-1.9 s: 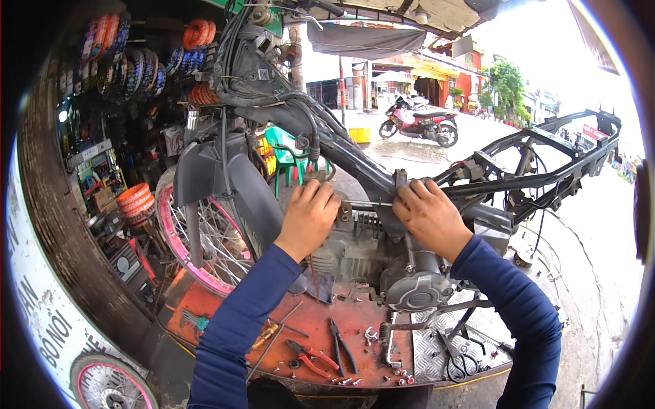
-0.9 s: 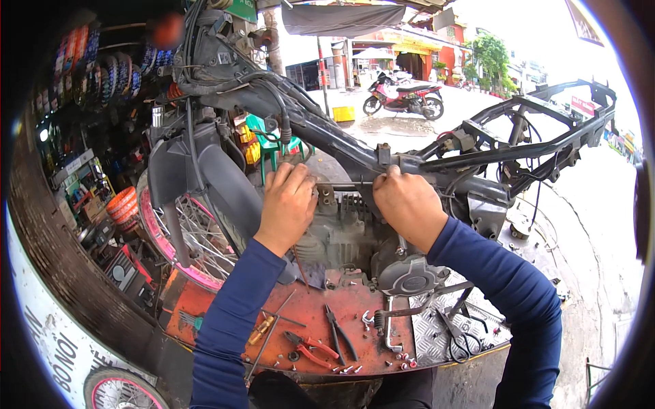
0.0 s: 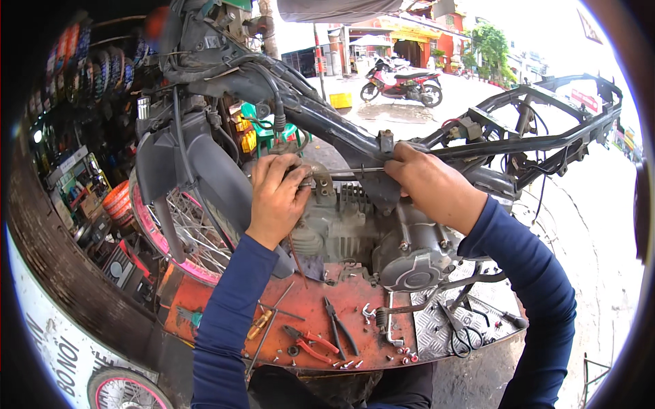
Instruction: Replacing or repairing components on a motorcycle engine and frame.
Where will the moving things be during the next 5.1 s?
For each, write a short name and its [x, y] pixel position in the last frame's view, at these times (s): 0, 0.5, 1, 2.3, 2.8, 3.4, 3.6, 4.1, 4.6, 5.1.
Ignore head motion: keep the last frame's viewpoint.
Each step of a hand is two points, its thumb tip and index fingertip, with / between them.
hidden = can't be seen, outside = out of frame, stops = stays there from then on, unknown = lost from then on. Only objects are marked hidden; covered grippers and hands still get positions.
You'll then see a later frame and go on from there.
silver L-shaped hex key: [354, 171] [346, 170] [396, 173] [332, 135] [329, 139] [332, 201] [324, 186] [334, 163] [327, 135] [329, 189]
left hand: [303, 185]/[307, 169] [304, 186]/[309, 169] [305, 194]/[305, 168] [320, 180]/[318, 172] [316, 180]/[314, 166] [309, 183]/[307, 168] [310, 183]/[307, 169] [308, 186]/[309, 168] [315, 180]/[312, 167] [315, 179]/[314, 167]
right hand: [409, 189]/[396, 175] [400, 179]/[393, 168] [430, 183]/[439, 178] [327, 130]/[336, 126] [319, 111]/[335, 117] [347, 248]/[332, 238] [346, 235]/[336, 220] [342, 163]/[339, 160] [321, 108]/[322, 122] [346, 237]/[337, 229]

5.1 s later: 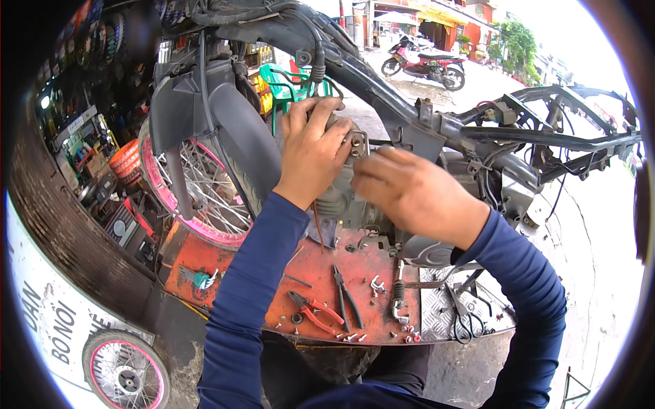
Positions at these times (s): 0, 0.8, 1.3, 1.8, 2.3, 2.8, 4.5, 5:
silver L-shaped hex key: [365, 148] [418, 124] [381, 107] [376, 101] [372, 95] [373, 98] [416, 140] [405, 173]
right hand: [378, 201]/[369, 191] [422, 113]/[408, 113] [389, 79]/[379, 87] [376, 63]/[375, 73] [369, 59]/[364, 67] [372, 70]/[370, 81] [431, 116]/[417, 118] [407, 141]/[398, 153]

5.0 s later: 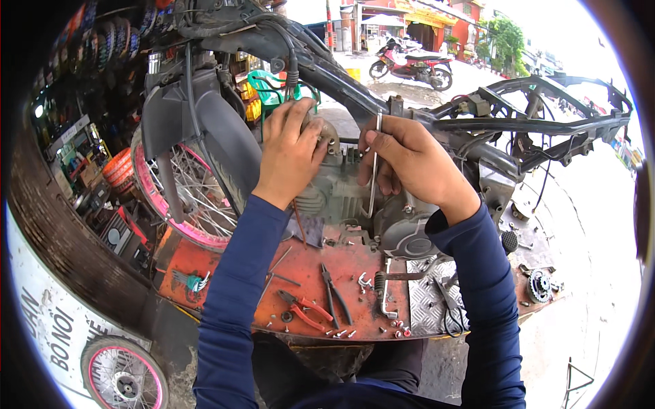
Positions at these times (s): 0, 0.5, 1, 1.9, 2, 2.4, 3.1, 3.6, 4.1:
silver L-shaped hex key: [375, 166] [284, 221] [274, 154] [311, 145] [311, 144] [311, 145] [312, 145] hidden hidden
left hand: [324, 142]/[321, 124] [244, 204]/[271, 181] [288, 147]/[273, 137] [301, 152]/[295, 134] stops
right hand: [374, 135]/[368, 147] [345, 190]/[319, 195] [331, 135]/[328, 127] [332, 135]/[328, 124] [331, 134]/[328, 121] [330, 137]/[324, 119] [329, 138]/[328, 123] stops

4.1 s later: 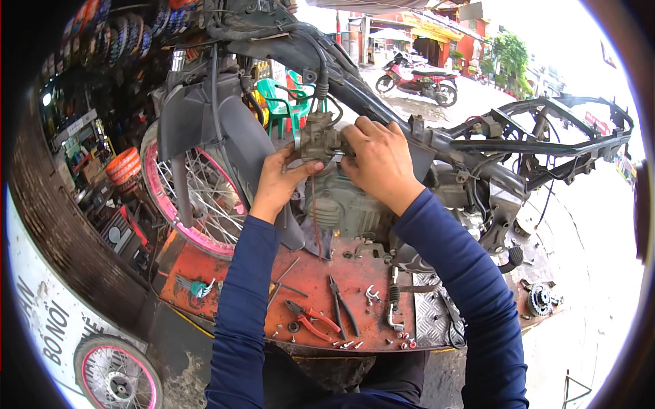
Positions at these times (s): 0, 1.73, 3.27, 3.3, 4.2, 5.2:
silver L-shaped hex key: hidden hidden [258, 300] [258, 302] [277, 356] [226, 327]
black long-nose pliers: [340, 304] [340, 304] [340, 304] [340, 304] [341, 300] [307, 335]
red-handled pliers: [312, 319] [312, 319] [312, 319] [312, 319] [310, 317] [317, 345]
left hand: [321, 165]/[315, 148] [322, 166]/[315, 148] [268, 274]/[272, 274] [270, 278]/[273, 278] [320, 326]/[309, 331] [257, 297]/[254, 293]
right hand: [351, 154]/[352, 138] [353, 158]/[351, 137] [355, 301]/[354, 299] [355, 300]/[355, 299] [356, 316]/[359, 314] [322, 338]/[312, 333]

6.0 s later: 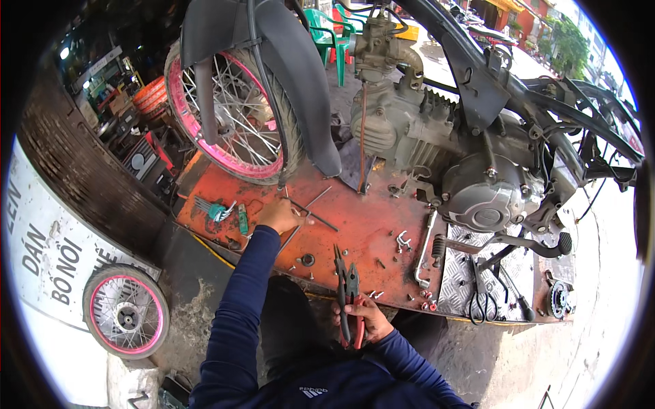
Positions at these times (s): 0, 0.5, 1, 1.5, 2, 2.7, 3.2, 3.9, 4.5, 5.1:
silver L-shaped hex key: [288, 235] [319, 251] [337, 249] stops
black long-nose pliers: [342, 288] [372, 275] [378, 285] [374, 287] [374, 288] [375, 290] [370, 290] [247, 280] [50, 153] [131, 84]
red-handled pliers: [355, 307] [375, 303] [381, 309] [378, 311] [379, 313] [378, 316] [373, 320] outside [24, 169] [66, 122]
amber-handled screwdriver: [288, 225] [288, 225] [288, 225] [288, 225] [288, 225] hidden hidden hidden hidden [65, 138]
T-handle socket wrench: [292, 236] [292, 236] [292, 236] [292, 236] [292, 236] [301, 233] [278, 256] hidden hidden [48, 123]
yellow and blue screwdriver: hidden hidden hidden [285, 187] [301, 180] [311, 210] [301, 206] [157, 187] [67, 143] [82, 137]
left hand: [307, 218]/[291, 211] [337, 229]/[335, 237] [306, 218]/[302, 205] [293, 192]/[283, 191] [287, 195]/[283, 189] [300, 238]/[289, 216] [281, 237]/[275, 232] [138, 262]/[133, 279] [63, 169]/[76, 170] [81, 145]/[86, 146]
right hand: [347, 309]/[343, 298] [365, 301]/[362, 296] [371, 308]/[370, 301] [368, 311]/[364, 302] [365, 315]/[363, 298] [364, 319]/[363, 302] [358, 319]/[360, 304] outside/[259, 363] [37, 187]/[62, 157] [69, 131]/[77, 133]

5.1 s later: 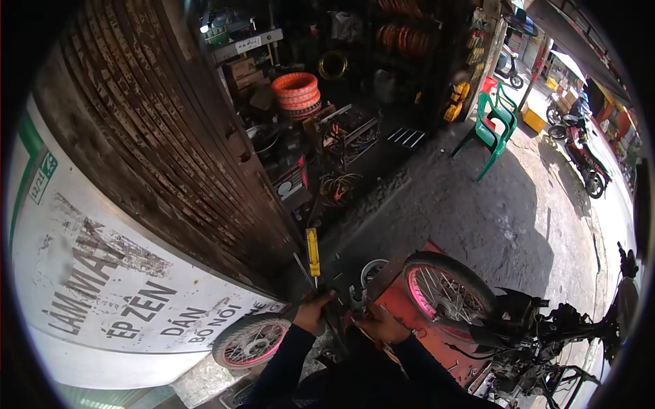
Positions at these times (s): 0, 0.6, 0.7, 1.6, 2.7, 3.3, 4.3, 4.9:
black long-nose pliers: [408, 264] [375, 162] [371, 149] hidden hidden hidden hidden hidden
red-handled pliers: [368, 329] [378, 182] [376, 166] [343, 137] [336, 128] stops
amber-handled screwdriver: [346, 323] [323, 180] [327, 168] hidden [337, 134] [348, 129] [343, 119] [343, 119]
T-handle socket wrench: [323, 312] [327, 162] [329, 150] [327, 126] [324, 126] [338, 131] [341, 129] [367, 118]
yellow and blue screwdriver: [314, 263] [311, 116] [314, 109] [323, 100] [320, 102] [326, 105] [336, 113] [337, 109]
left hand: [330, 292]/[331, 288] [320, 164]/[321, 167] [324, 156]/[326, 159] [330, 128]/[330, 131] [328, 129]/[329, 131] [336, 133]/[341, 136] [335, 133]/[345, 132] [365, 122]/[361, 123]
right hand: [358, 323]/[353, 309] [372, 167]/[370, 167] [369, 156]/[369, 157] [340, 132]/[343, 135] [336, 125]/[336, 125] [348, 130]/[349, 129] [343, 130]/[346, 132] [368, 130]/[370, 132]

